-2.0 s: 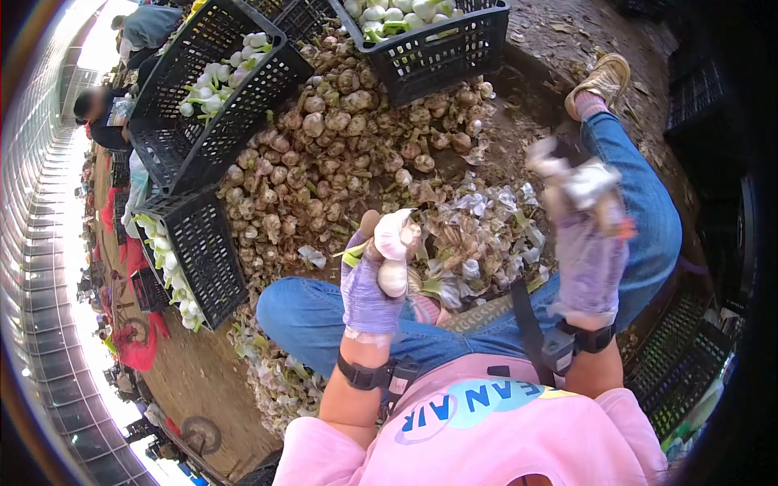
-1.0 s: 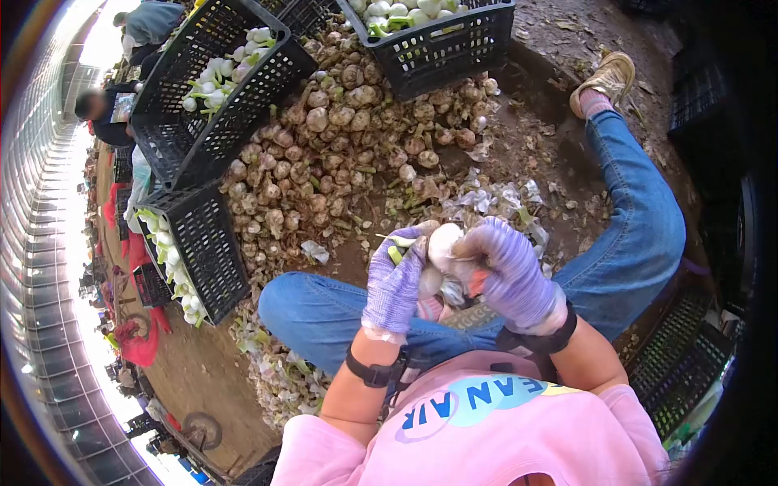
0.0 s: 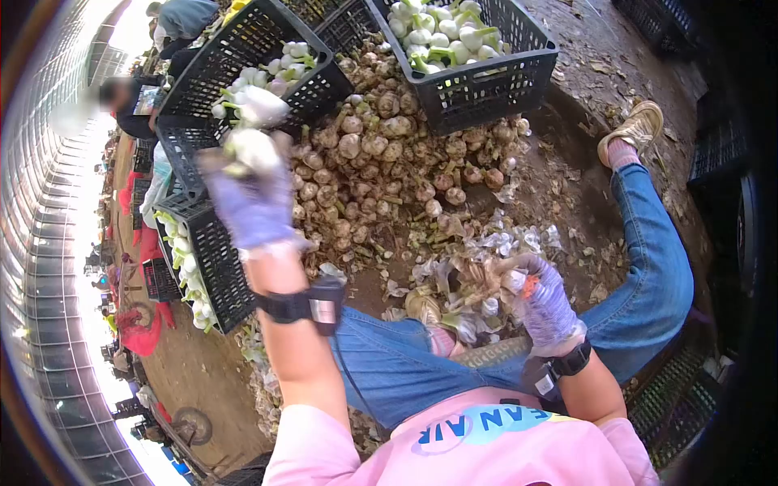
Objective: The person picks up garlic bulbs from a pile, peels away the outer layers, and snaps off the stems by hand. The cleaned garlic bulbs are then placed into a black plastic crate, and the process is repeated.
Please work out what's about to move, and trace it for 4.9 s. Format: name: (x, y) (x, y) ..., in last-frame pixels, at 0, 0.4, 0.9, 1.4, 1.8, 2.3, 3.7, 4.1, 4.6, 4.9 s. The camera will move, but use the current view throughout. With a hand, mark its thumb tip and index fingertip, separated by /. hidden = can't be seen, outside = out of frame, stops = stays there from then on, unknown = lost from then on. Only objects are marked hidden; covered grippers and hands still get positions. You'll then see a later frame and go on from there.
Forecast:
garlic bulb: (433, 208) (433, 208) (434, 203) (475, 305) (469, 321) (478, 322) hidden (461, 257) (463, 343) (467, 355)
garlic bulb: hidden hidden hidden hidden hidden hidden hidden (472, 234) (486, 328) (483, 332)
left hand: (217, 154)/(254, 135) (420, 200)/(416, 191) (443, 214)/(429, 196) (490, 338)/(462, 281) (461, 339)/(466, 301) (460, 298)/(475, 290) (446, 228)/(445, 211) (481, 243)/(472, 218) (491, 355)/(482, 310) (488, 359)/(478, 306)
right hand: (510, 278)/(507, 268) (495, 264)/(494, 247) (496, 266)/(492, 256) (502, 299)/(491, 282) (497, 322)/(490, 306) (508, 317)/(489, 298) (514, 270)/(505, 257) (509, 274)/(502, 259) (512, 320)/(500, 300) (511, 329)/(501, 316)

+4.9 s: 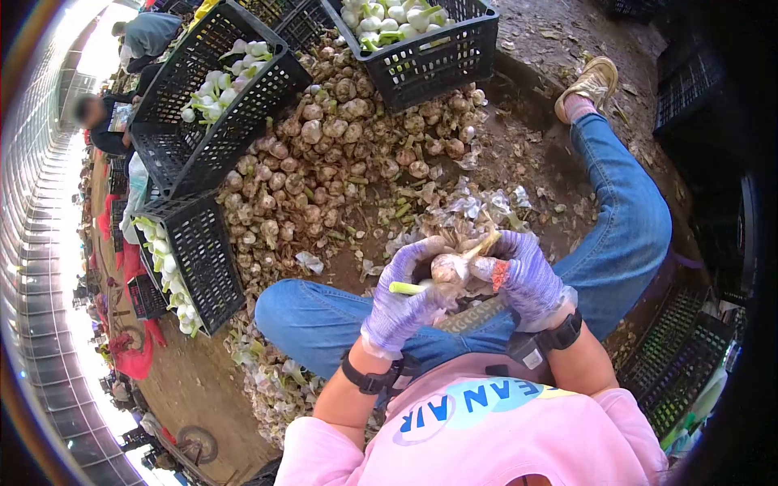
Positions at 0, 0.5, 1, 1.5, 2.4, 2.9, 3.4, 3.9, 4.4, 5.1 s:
garlic bulb: (435, 293) (426, 278) (439, 278) (440, 276) (415, 272) (446, 302) (414, 271) (213, 117) hidden hidden
garlic bulb: (449, 269) (445, 261) (451, 251) (453, 254) (448, 258) (457, 258) (426, 236) (244, 86) hidden hidden
garlic bulb: hidden hidden hidden hidden hidden hidden hidden hidden (403, 147) (452, 203)
left hand: (457, 293)/(440, 245) (446, 279)/(437, 240) (466, 273)/(444, 227) (467, 264)/(452, 228) (437, 265)/(431, 244) (458, 278)/(468, 260) (396, 238)/(405, 224) (216, 143)/(239, 128) (411, 153)/(395, 146) (466, 222)/(448, 185)
right hand: (476, 261)/(465, 253) (471, 264)/(462, 249) (477, 252)/(469, 244) (472, 255)/(470, 245) (517, 218)/(507, 201) (473, 268)/(476, 252) (507, 245)/(498, 236) (465, 245)/(461, 221) (469, 216)/(460, 209) (480, 207)/(475, 190)

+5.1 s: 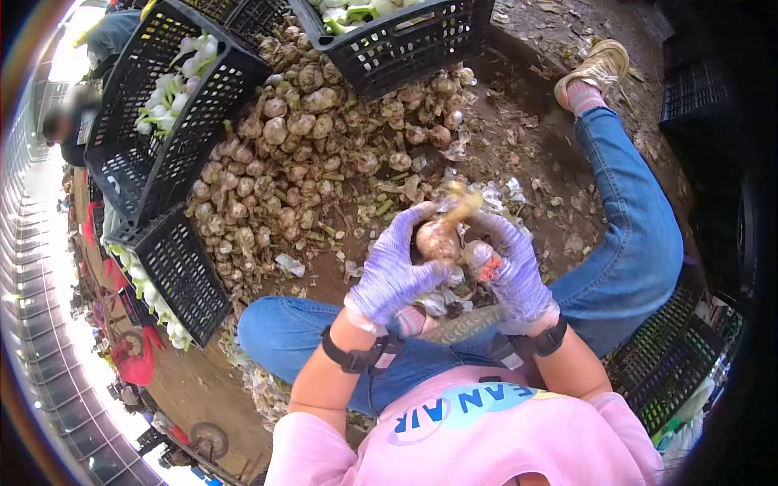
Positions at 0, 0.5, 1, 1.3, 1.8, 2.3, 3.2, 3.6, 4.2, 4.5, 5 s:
garlic bulb: (439, 239) (438, 309) (428, 289) (431, 297) (422, 300) (429, 293) (443, 296) (388, 267) hidden hidden hidden
garlic bulb: (400, 160) (400, 160) (400, 160) (400, 160) (400, 160) (400, 160) (400, 160) (400, 160) (398, 160) (402, 165) (444, 265)
left hand: (455, 266)/(433, 211) (450, 336)/(421, 273) (390, 268)/(431, 263) (408, 288)/(428, 258) (435, 336)/(414, 264) (435, 316)/(423, 271) (431, 315)/(423, 287) (352, 272)/(369, 238) (408, 153)/(391, 142) (418, 166)/(395, 152) (451, 282)/(443, 253)
right hand: (472, 249)/(467, 221) (465, 308)/(453, 286) (461, 297)/(453, 277) (483, 303)/(450, 277) (473, 295)/(471, 257) (465, 283)/(456, 275) (467, 270)/(461, 265) (502, 268)/(492, 250) (465, 241)/(464, 236) (470, 222)/(465, 209) (462, 256)/(455, 245)

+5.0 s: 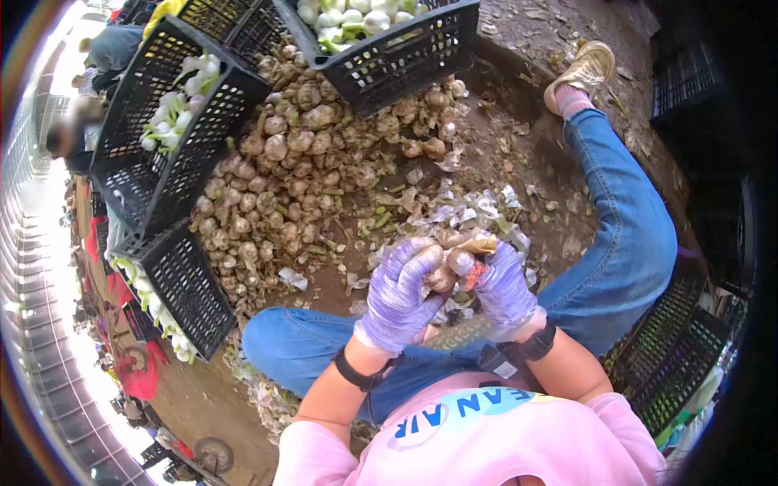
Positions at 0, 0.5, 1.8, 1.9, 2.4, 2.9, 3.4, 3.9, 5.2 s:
garlic bulb: (440, 270) (421, 311) (427, 300) (428, 301) (424, 305) (429, 301) (427, 310) (386, 272) (423, 286)
left hand: (446, 285)/(435, 255) (435, 346)/(413, 280) (455, 330)/(425, 275) (456, 330)/(424, 276) (446, 333)/(415, 278) (417, 332)/(418, 276) (415, 324)/(411, 300) (369, 277)/(385, 253) (411, 263)/(407, 266)
right hand: (454, 258)/(448, 248) (450, 323)/(441, 303) (454, 310)/(449, 286) (452, 308)/(450, 289) (452, 309)/(447, 289) (466, 283)/(458, 277) (472, 286)/(467, 267) (508, 293)/(505, 247) (444, 301)/(447, 279)

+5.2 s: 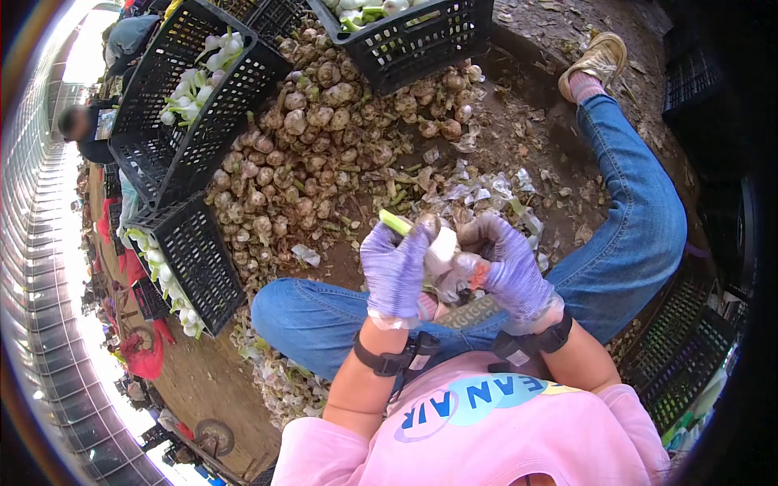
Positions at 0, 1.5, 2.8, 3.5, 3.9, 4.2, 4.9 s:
garlic bulb: hidden hidden (361, 139) (446, 202) (441, 264) (436, 290) (423, 273)
left hand: (427, 221)/(423, 225) (419, 230)/(408, 232) (372, 132)/(367, 133) (463, 221)/(450, 180) (460, 300)/(429, 224) (419, 302)/(435, 251) (389, 238)/(442, 252)
right hand: (458, 260)/(461, 240) (457, 260)/(463, 237) (473, 218)/(471, 211) (475, 208)/(471, 188) (470, 260)/(461, 243) (466, 282)/(454, 264) (460, 285)/(459, 259)

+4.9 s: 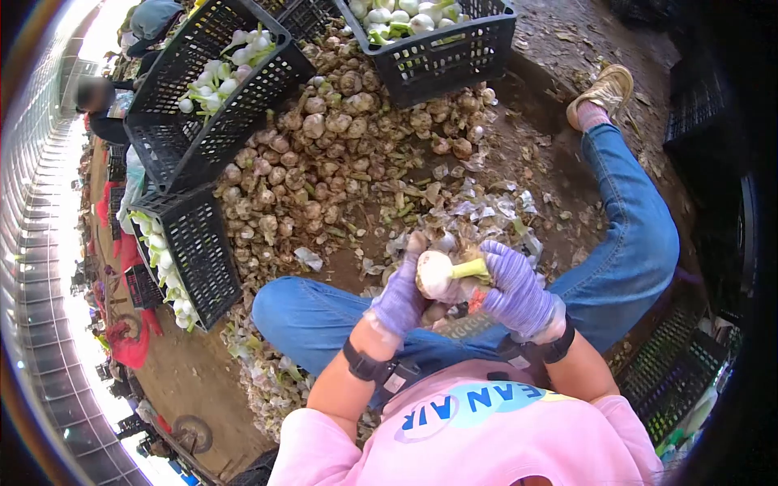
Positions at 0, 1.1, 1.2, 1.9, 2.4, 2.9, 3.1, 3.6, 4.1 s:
garlic bulb: (436, 275) (437, 250) (430, 231) (445, 231) hidden hidden hidden hidden hidden
garlic bulb: hidden hidden hidden hidden (324, 124) (369, 126) (430, 183) (454, 270) (439, 277)
left hand: (409, 238)/(454, 258) (419, 257)/(423, 225) (401, 237)/(413, 205) (419, 217)/(435, 211) (336, 117)/(320, 113) (363, 122)/(358, 114) (433, 194)/(424, 165) (467, 302)/(442, 233) (418, 249)/(447, 248)
right hand: (471, 287)/(471, 264) (536, 224)/(537, 209) (554, 233)/(559, 208) (500, 232)/(509, 221) (473, 222)/(473, 214) (472, 218)/(469, 199) (478, 213)/(475, 190) (475, 256)/(471, 246) (472, 286)/(465, 270)

